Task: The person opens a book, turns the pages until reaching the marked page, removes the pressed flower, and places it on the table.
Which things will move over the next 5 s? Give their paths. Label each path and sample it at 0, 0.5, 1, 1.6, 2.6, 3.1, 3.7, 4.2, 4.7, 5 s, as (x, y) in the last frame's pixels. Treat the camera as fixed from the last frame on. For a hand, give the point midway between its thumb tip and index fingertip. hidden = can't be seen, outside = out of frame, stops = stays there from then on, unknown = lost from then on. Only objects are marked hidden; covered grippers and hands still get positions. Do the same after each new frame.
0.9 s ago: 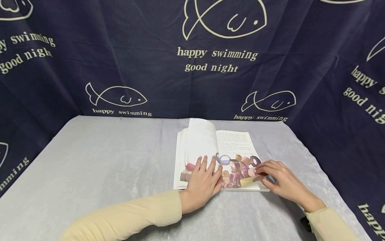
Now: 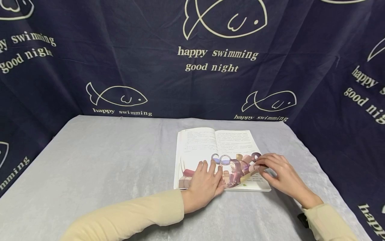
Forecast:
left hand: (226, 176) (227, 178) (226, 176) (227, 174) (235, 170) (233, 170) (230, 172) (229, 172) (227, 174) (227, 174)
right hand: (262, 168) (262, 163) (261, 162) (263, 158) (259, 168) (257, 172) (256, 167) (251, 161) (247, 155) (245, 155)

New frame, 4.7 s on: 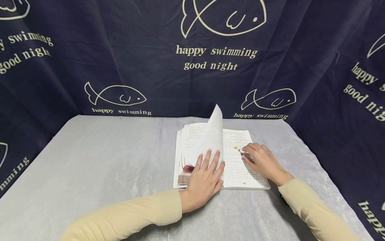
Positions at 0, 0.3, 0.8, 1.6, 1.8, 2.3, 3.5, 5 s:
yellow pressed flower: (239, 151) (239, 151) (238, 149) (238, 150) (238, 149) (240, 149) (260, 145) (269, 149)
left hand: (227, 172) (226, 173) (225, 173) (224, 174) (224, 174) (223, 175) (214, 176) (205, 171)
right hand: (247, 154) (245, 153) (244, 152) (244, 151) (245, 151) (247, 149) (267, 145) (277, 150)

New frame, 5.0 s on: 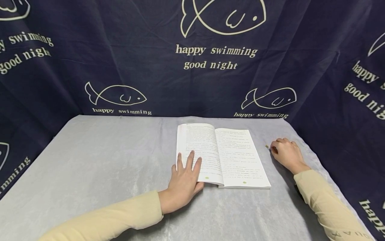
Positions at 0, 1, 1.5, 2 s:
illustrated paperback book: (219, 157) (220, 155) (224, 154) (231, 155)
left hand: (205, 171) (209, 172) (219, 169) (232, 162)

